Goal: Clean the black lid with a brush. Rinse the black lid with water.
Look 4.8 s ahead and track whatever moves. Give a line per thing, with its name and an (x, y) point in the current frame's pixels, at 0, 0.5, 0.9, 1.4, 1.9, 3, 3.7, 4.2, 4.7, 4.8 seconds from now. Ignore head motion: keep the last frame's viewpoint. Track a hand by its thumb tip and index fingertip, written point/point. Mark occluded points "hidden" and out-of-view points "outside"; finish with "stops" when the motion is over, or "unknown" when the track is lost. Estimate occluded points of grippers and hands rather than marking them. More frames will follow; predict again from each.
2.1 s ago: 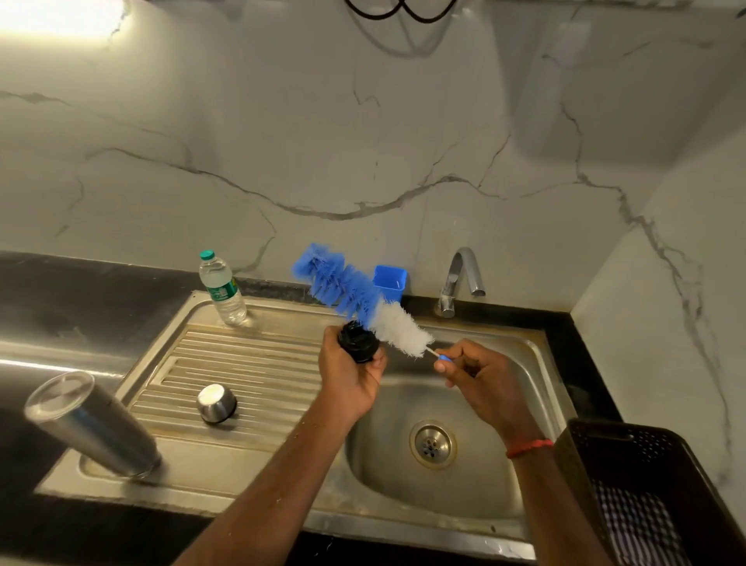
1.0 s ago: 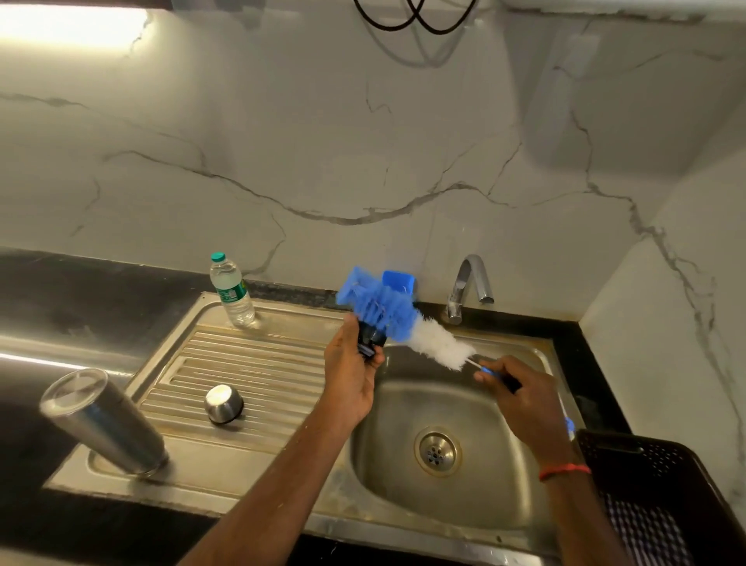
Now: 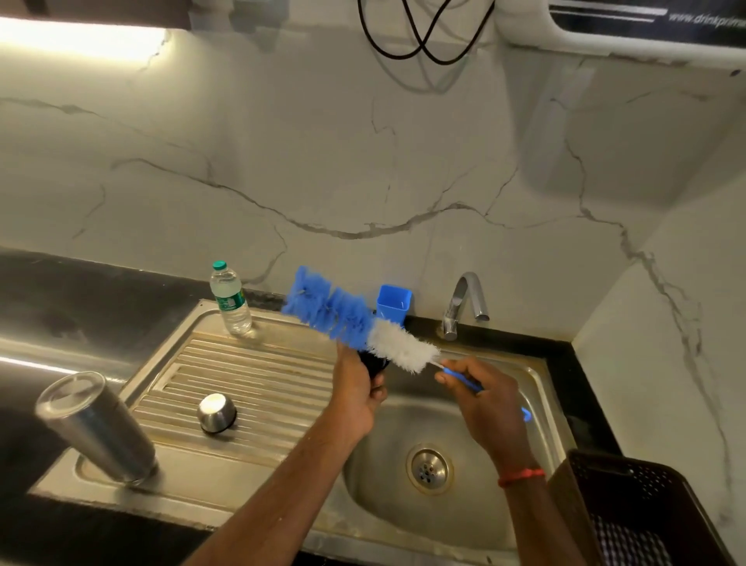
blue and white bottle brush: (402, 347) (433, 352) (431, 375) (402, 354) (426, 361) (408, 297) (401, 274) (404, 269) stops
black lid: (373, 363) (366, 352) (361, 380) (356, 358) (354, 347) (355, 326) (376, 320) (398, 329) (435, 344) (443, 346)
left hand: (357, 336)/(378, 345) (358, 332)/(380, 343) (360, 342)/(375, 350) (351, 338)/(378, 346) (350, 327)/(369, 340) (349, 304)/(366, 312) (376, 296)/(380, 306) (398, 318)/(397, 319) (443, 356)/(432, 329) (439, 344)/(431, 329)
right hand: (439, 380)/(441, 380) (468, 381)/(463, 392) (468, 391)/(466, 393) (445, 381)/(444, 394) (470, 386)/(470, 401) (432, 288)/(417, 288) (404, 248)/(416, 236) (402, 323)/(406, 308) (424, 360)/(434, 332) (429, 362)/(442, 338)

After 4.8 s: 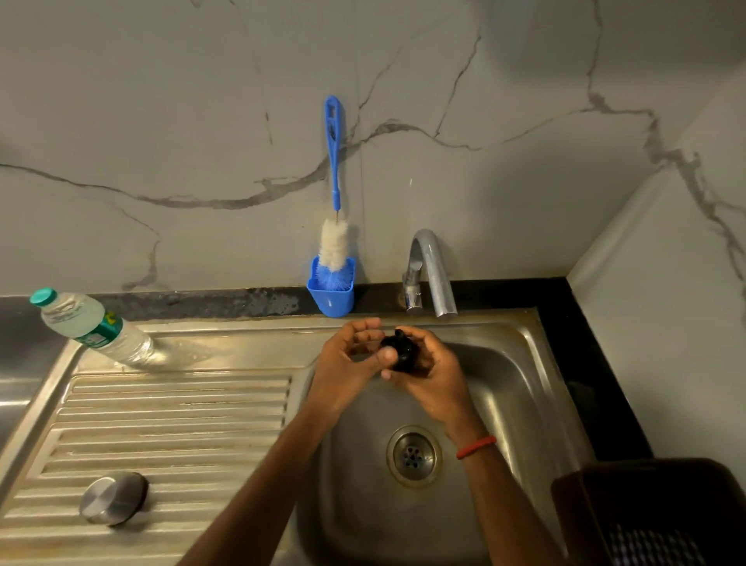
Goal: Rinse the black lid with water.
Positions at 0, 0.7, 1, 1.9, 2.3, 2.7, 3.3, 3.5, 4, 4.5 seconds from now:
black lid: (400, 351) (435, 352) (435, 350) (428, 358) (427, 358) (433, 359) (442, 354) (442, 362) (421, 363) (432, 353)
left hand: (393, 352)/(380, 327) (421, 298)/(407, 308) (415, 300)/(403, 309) (408, 344)/(425, 357) (398, 352)/(421, 366) (408, 349)/(423, 355) (399, 343)/(406, 339) (393, 344)/(400, 343) (383, 344)/(392, 344) (379, 343)/(389, 345)
right hand: (383, 379)/(398, 336) (410, 370)/(439, 338) (414, 364)/(435, 329) (418, 370)/(423, 336) (417, 370)/(423, 337) (421, 380)/(438, 349) (424, 380)/(436, 346) (425, 382)/(438, 347) (412, 388)/(412, 347) (411, 371)/(418, 334)

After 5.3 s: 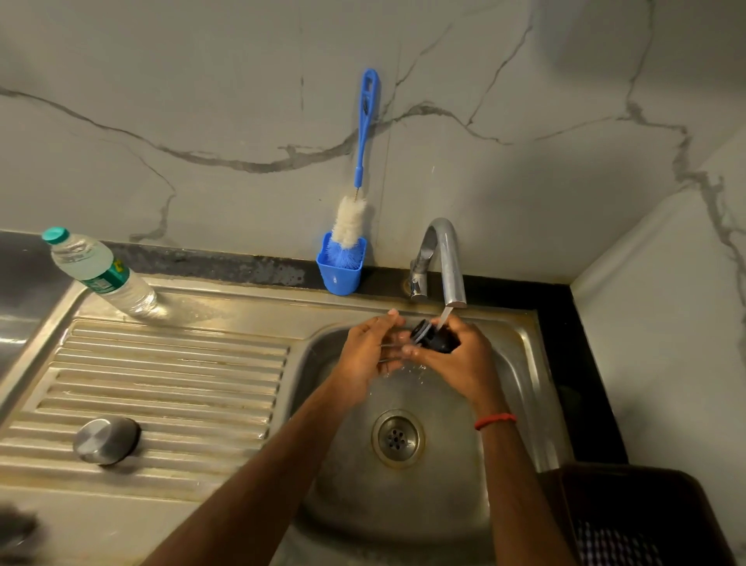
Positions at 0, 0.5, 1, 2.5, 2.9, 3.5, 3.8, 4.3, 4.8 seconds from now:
black lid: (434, 337) (423, 330) (433, 327) (428, 335) (419, 334) (426, 336) (435, 348) (427, 373) (432, 381)
left hand: (392, 314)/(405, 325) (382, 319)/(395, 331) (384, 320)/(396, 331) (403, 295)/(413, 299) (413, 268)/(427, 279) (427, 302)/(433, 316) (415, 335)/(420, 338) (399, 374)/(414, 372) (400, 378)/(412, 367)
right hand: (407, 341)/(425, 320) (414, 348)/(422, 313) (425, 343)/(424, 312) (406, 344)/(418, 321) (406, 343)/(412, 319) (407, 349)/(429, 316) (405, 367)/(420, 328) (403, 398)/(423, 335) (404, 405)/(427, 345)

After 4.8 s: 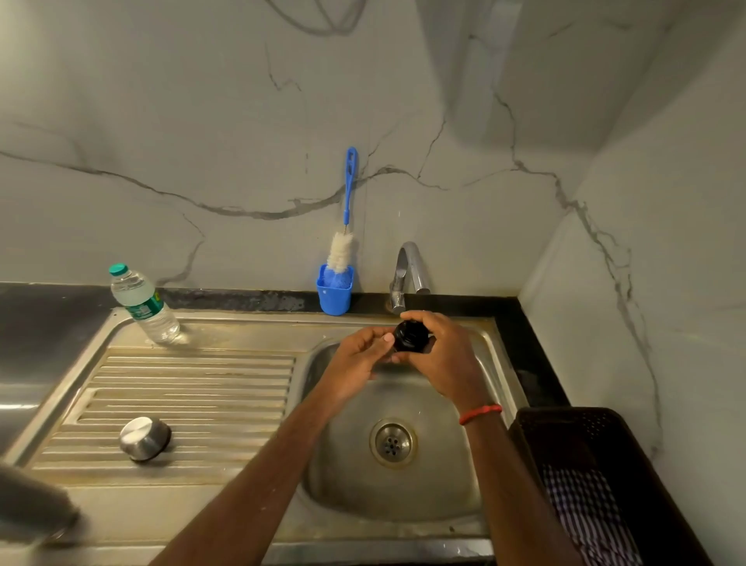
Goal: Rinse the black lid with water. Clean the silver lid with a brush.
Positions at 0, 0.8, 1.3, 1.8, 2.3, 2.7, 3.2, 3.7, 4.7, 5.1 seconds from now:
black lid: (410, 336) (399, 348) (399, 346) (367, 358) (222, 410) (130, 477) (114, 512) (109, 516) stops
silver lid: (145, 438) (145, 438) (145, 438) (145, 438) (145, 438) (145, 438) (145, 438) (145, 438) (244, 328) (276, 278)
left hand: (388, 336)/(396, 332) (383, 351)/(391, 341) (371, 354)/(375, 345) (327, 378)/(327, 367) (197, 381)/(203, 377) (129, 402)/(138, 403) (109, 401)/(119, 396) (158, 411)/(144, 394) (254, 343)/(254, 312) (283, 294)/(281, 266)
right hand: (392, 357)/(404, 314) (382, 371)/(398, 339) (382, 359)/(392, 322) (341, 370)/(356, 328) (204, 444)/(202, 395) (115, 512)/(115, 472) (106, 547)/(100, 498) (149, 493)/(153, 455) (254, 350)/(261, 329) (305, 258)/(325, 243)

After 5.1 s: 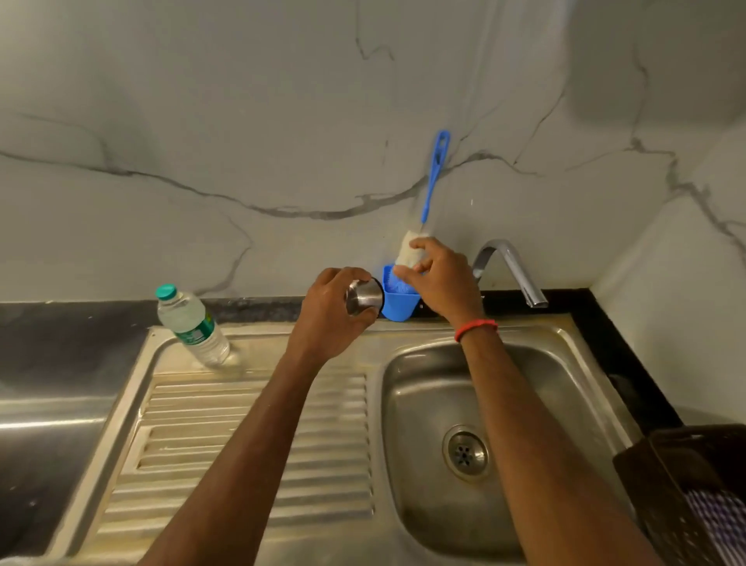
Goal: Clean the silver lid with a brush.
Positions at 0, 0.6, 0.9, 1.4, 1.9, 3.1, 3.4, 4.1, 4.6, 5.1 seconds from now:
blue and white bottle brush: (413, 244) (414, 230) (415, 205) (434, 217) (458, 295) (474, 338) (461, 356) (488, 341) (513, 346) (517, 350)
silver lid: (364, 296) (368, 288) (366, 291) (377, 329) (396, 358) (387, 390) (390, 400) (421, 397) (445, 390) (458, 393)
left hand: (371, 314)/(366, 280) (374, 307)/(365, 274) (373, 310)/(364, 276) (387, 333)/(373, 301) (395, 351)/(385, 328) (373, 345)/(383, 356) (371, 351)/(383, 369) (401, 356)/(416, 373) (426, 348)/(446, 366) (438, 349)/(447, 361)
right hand: (393, 269)/(411, 248) (421, 181)/(422, 192) (428, 147)/(429, 161) (469, 182)/(460, 178) (485, 359)/(480, 342) (573, 360)/(562, 344) (559, 377)/(549, 366) (596, 364)/(595, 352) (636, 364)/(630, 358) (624, 370)/(619, 367)

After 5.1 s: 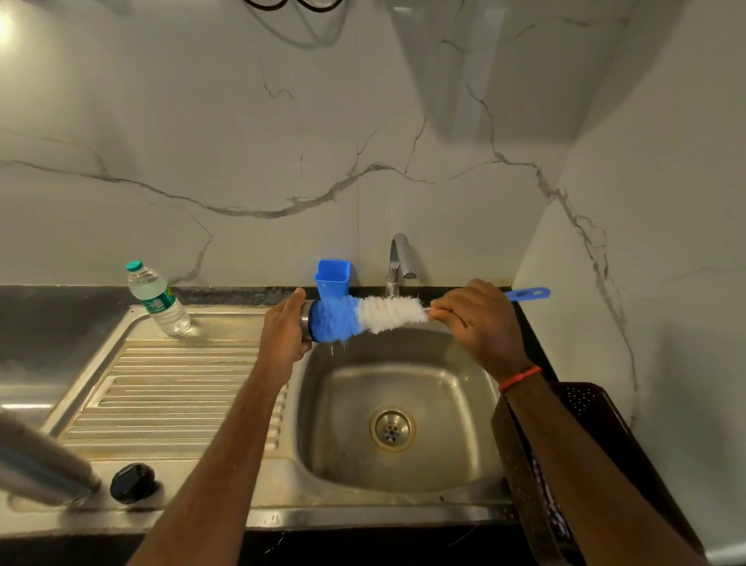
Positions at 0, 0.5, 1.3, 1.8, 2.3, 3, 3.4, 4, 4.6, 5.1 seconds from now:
blue and white bottle brush: (394, 313) (387, 332) (388, 335) (388, 326) (382, 325) (423, 329) (382, 325) (383, 335) (387, 330) (409, 324)
silver lid: (308, 321) (303, 335) (304, 322) (303, 313) (295, 307) (311, 340) (329, 343) (329, 343) (340, 336) (332, 340)
left hand: (301, 292)/(315, 306) (298, 311)/(313, 327) (296, 299)/(309, 309) (301, 289)/(312, 301) (291, 282)/(304, 293) (299, 307)/(320, 328) (307, 317)/(329, 319) (282, 314)/(319, 309) (313, 314)/(336, 312) (318, 324)/(328, 333)
right hand: (434, 308)/(436, 308) (433, 333)/(435, 323) (427, 334)/(434, 348) (427, 327)/(431, 338) (416, 339)/(420, 352) (458, 343)/(461, 344) (417, 345)/(414, 352) (425, 360)/(420, 361) (418, 357)/(415, 365) (449, 350)/(448, 359)

